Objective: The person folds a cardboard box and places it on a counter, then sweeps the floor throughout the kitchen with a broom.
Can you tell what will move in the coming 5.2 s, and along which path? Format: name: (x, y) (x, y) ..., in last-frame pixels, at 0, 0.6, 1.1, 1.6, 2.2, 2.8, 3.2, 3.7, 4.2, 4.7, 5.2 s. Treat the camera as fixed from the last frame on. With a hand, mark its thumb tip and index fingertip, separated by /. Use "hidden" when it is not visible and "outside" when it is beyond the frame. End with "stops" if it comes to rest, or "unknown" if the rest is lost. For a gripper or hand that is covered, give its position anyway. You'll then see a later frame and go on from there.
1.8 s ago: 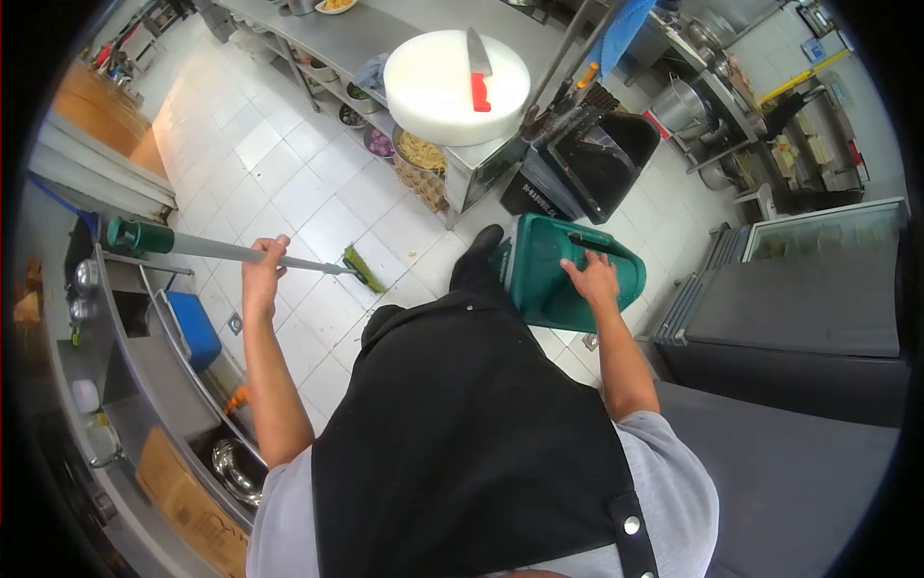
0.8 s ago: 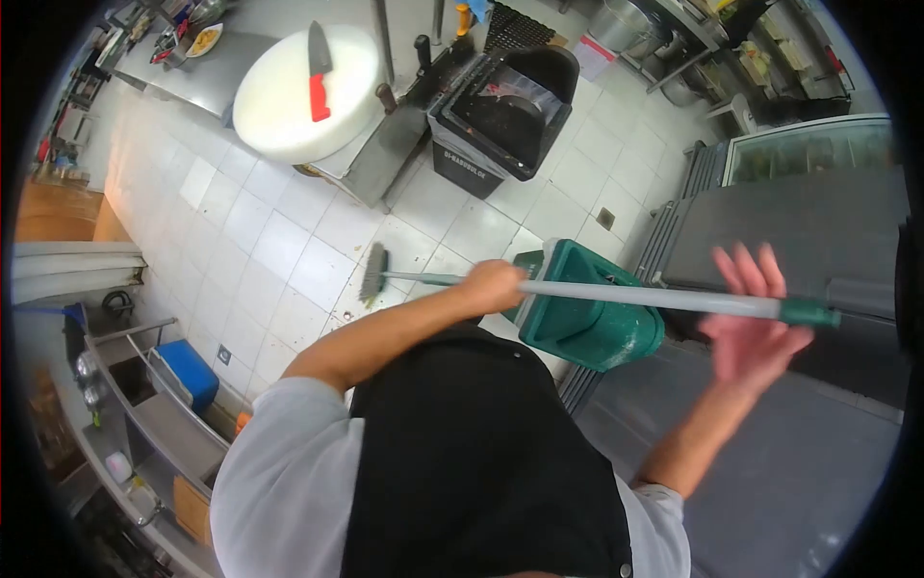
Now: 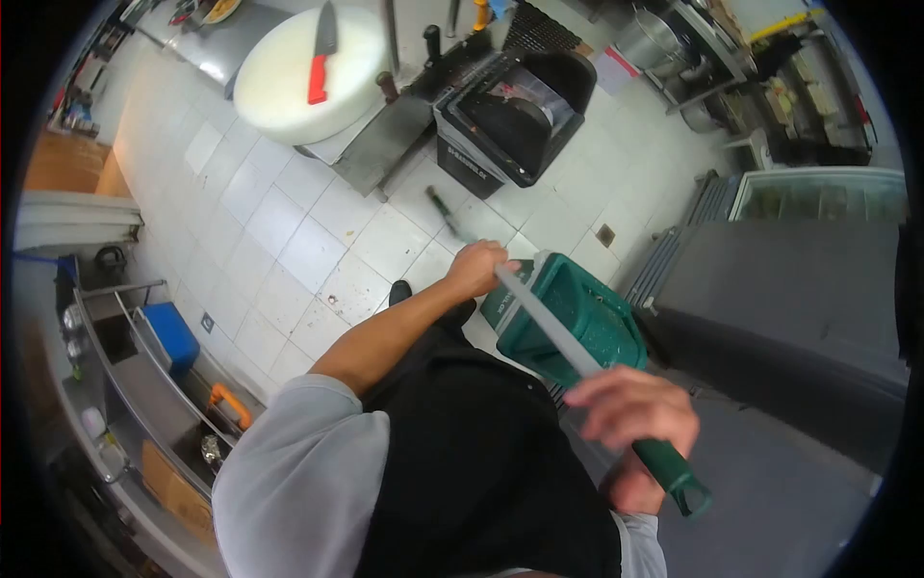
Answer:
broom with grey handle and green bristles: (514, 285) (411, 252) (368, 282) (448, 289) (312, 244) (236, 232) (234, 248) (241, 250) (243, 219) (235, 236) (249, 222)
black trash bin: (494, 142) (494, 142) (494, 142) (494, 142) (494, 142) (498, 131) (500, 123) (493, 126) (497, 125) (513, 115) (524, 97)
black trash bin lid frame: (520, 111) (520, 111) (520, 111) (520, 111) (520, 111) (518, 102) (517, 96) (515, 101) (518, 102) (542, 100) (544, 94)
left hand: (514, 267)/(497, 270) (442, 242)/(432, 245) (408, 280)/(396, 282) (462, 294)/(458, 287) (345, 234)/(339, 236) (278, 216)/(277, 227) (273, 223)/(274, 233) (284, 231)/(282, 235) (284, 210)/(283, 220) (270, 217)/(272, 227) (288, 200)/(289, 211)
right hand: (615, 522)/(622, 444) (388, 396)/(452, 388) (401, 334)/(431, 372) (542, 368)/(526, 390) (427, 231)/(432, 166) (524, 127)/(548, 116) (513, 102)/(531, 96) (515, 120)/(536, 110) (524, 125)/(543, 114) (572, 130)/(574, 112) (577, 122)/(579, 106)

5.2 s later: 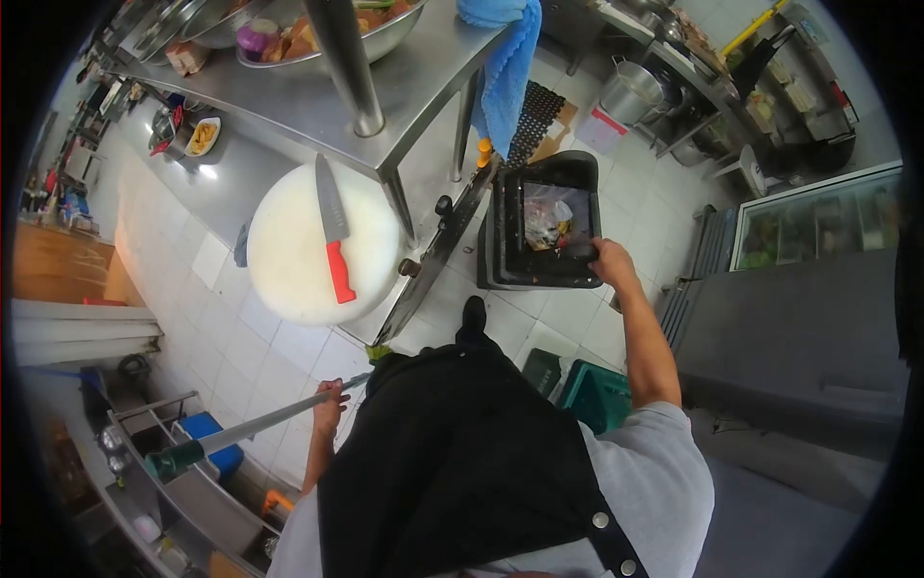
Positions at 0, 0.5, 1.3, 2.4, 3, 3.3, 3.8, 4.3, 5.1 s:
broom with grey handle and green bristles: (306, 405) (306, 382) (303, 416) (314, 396) (317, 407) (323, 415) (319, 406) (318, 402) (308, 412)
black trash bin lid frame: (553, 218) (554, 225) (575, 218) (559, 222) (550, 218) (543, 223) (545, 223) stops
right hand: (592, 266)/(593, 246) (598, 272)/(595, 258) (629, 262)/(624, 247) (592, 268)/(593, 249) (572, 260)/(574, 238) (558, 270)/(560, 246) (561, 272)/(563, 249) (564, 278)/(566, 255) (587, 265)/(585, 241)

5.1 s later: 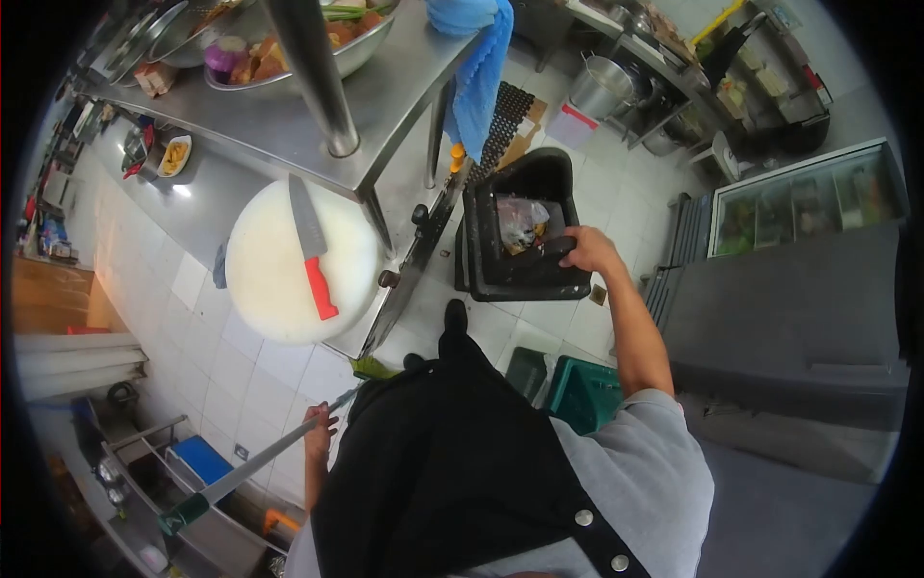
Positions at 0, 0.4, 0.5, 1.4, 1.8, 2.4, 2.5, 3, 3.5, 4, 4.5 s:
broom with grey handle and green bristles: (300, 431) (304, 419) (305, 418) (296, 425) (311, 447) (318, 449) (317, 453) (310, 446) (294, 423) (299, 402) (320, 388)
black trash bin lid frame: (527, 225) (528, 223) (527, 223) (562, 224) (536, 227) (532, 228) (533, 228) (534, 228) (601, 230) stops
left hand: (324, 404)/(327, 409) (333, 394)/(335, 400) (335, 392)/(337, 398) (323, 399)/(326, 407) (325, 420)/(330, 427) (330, 418)/(335, 425) (329, 422)/(333, 426) (323, 418)/(326, 423) (323, 406)/(322, 410) (338, 399)/(336, 404) (344, 398)/(341, 407)
right hand: (566, 264)/(562, 240) (555, 277)/(553, 254) (552, 277)/(550, 253) (539, 206)/(563, 198) (496, 192)/(519, 191) (485, 193)/(509, 189) (487, 194)/(511, 191) (486, 187)/(516, 186) (589, 257)/(602, 254) (554, 357)/(558, 356) (551, 308)/(557, 304)

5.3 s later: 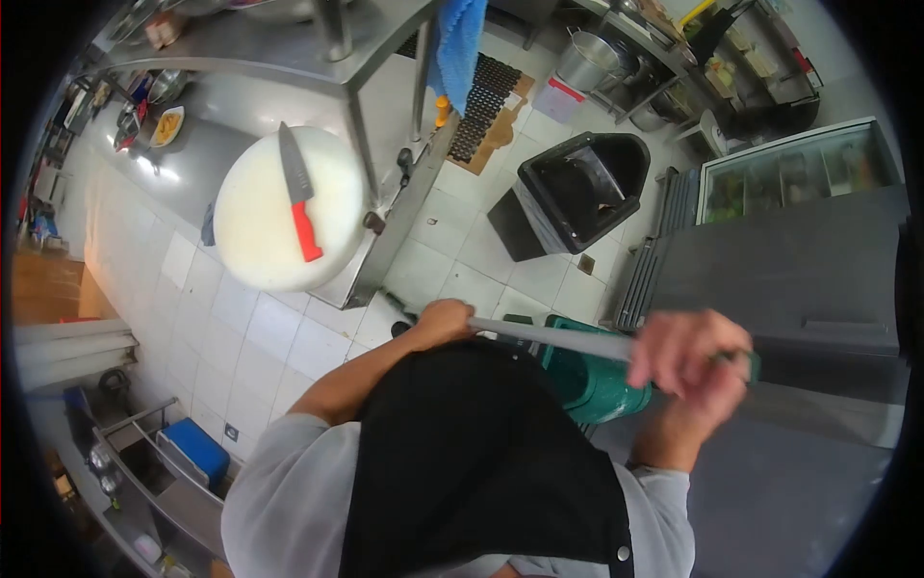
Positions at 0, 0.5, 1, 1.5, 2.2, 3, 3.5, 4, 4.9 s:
broom with grey handle and green bristles: (491, 325) (538, 238) (551, 305) (453, 410) (475, 457) (512, 488) (530, 377) (542, 311) (476, 182)
left hand: (474, 328)/(466, 320) (526, 240)/(519, 231) (531, 292)/(524, 287) (466, 379)/(454, 378) (479, 420)/(470, 418) (492, 438)/(479, 441) (521, 346)/(508, 343) (506, 304)/(492, 298) (502, 194)/(494, 191)
right hand: (720, 391)/(691, 381) (583, 286)/(593, 291) (676, 399)/(676, 401) (549, 502)/(552, 508) (545, 545)/(546, 546) (598, 552)/(598, 554) (569, 523)/(587, 505) (684, 454)/(665, 424) (633, 279)/(634, 274)

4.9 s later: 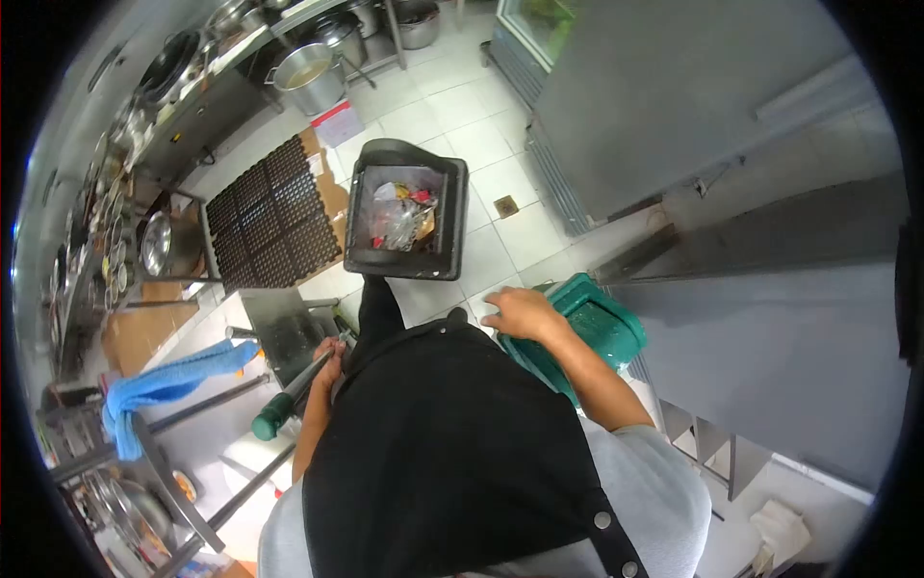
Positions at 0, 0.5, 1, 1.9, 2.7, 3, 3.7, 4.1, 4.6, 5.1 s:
broom with grey handle and green bristles: (321, 363) (304, 318) (315, 325) (269, 160) (165, 201) (158, 204) (113, 300) (101, 288) (92, 325) (99, 350)
green trash bin with lid: (580, 329) (570, 338) (480, 361) stops
left hand: (343, 343)/(338, 345) (338, 319)/(330, 323) (337, 319)/(331, 323) (268, 174)/(266, 178) (217, 204)/(222, 214) (208, 205)/(213, 212) (144, 300)/(146, 302) (134, 278)/(138, 282) (116, 319)/(120, 321) (120, 342)/(124, 344)
right hand: (486, 324)/(490, 302) (554, 342)/(563, 331) (526, 267)/(535, 252) (147, 52)/(159, 43) (96, 152)/(107, 148) (88, 179)/(100, 167) (73, 273)/(75, 264) (56, 281)/(62, 270) (58, 306)/(59, 299) (72, 336)/(69, 329)

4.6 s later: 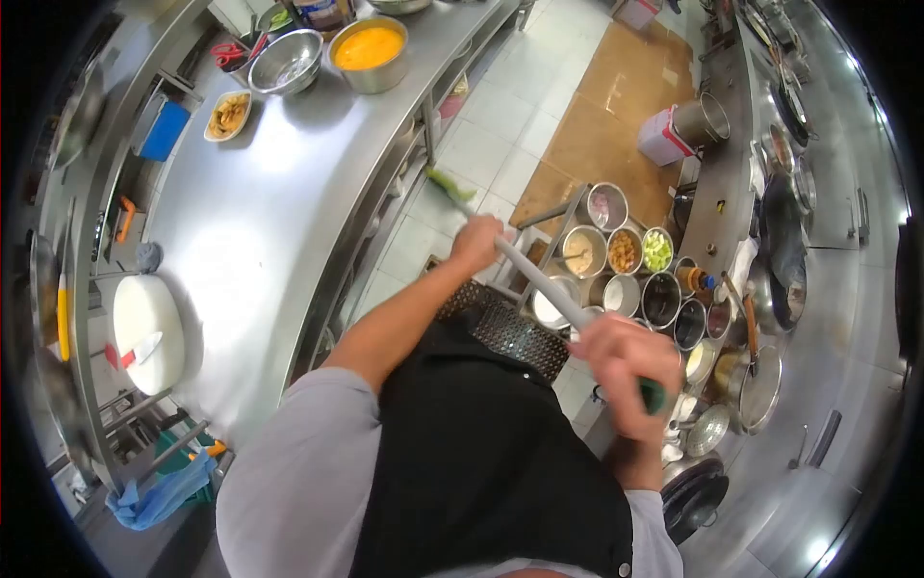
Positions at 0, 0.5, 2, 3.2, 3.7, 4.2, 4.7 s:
broom with grey handle and green bristles: (507, 249) (505, 152) (631, 79) (690, 105) (740, 169) (708, 81) (737, 93)
left hand: (510, 241)/(497, 243) (509, 172)/(500, 173) (604, 123)/(601, 121) (648, 129)/(648, 130) (704, 206)/(703, 204) (668, 103)/(667, 104) (706, 124)/(706, 126)
right hand: (592, 374)/(603, 383) (521, 208)/(557, 217) (694, 49)/(701, 60) (799, 158)/(777, 153) (791, 131)/(781, 139) (790, 99)/(774, 100) (795, 72)/(789, 86)

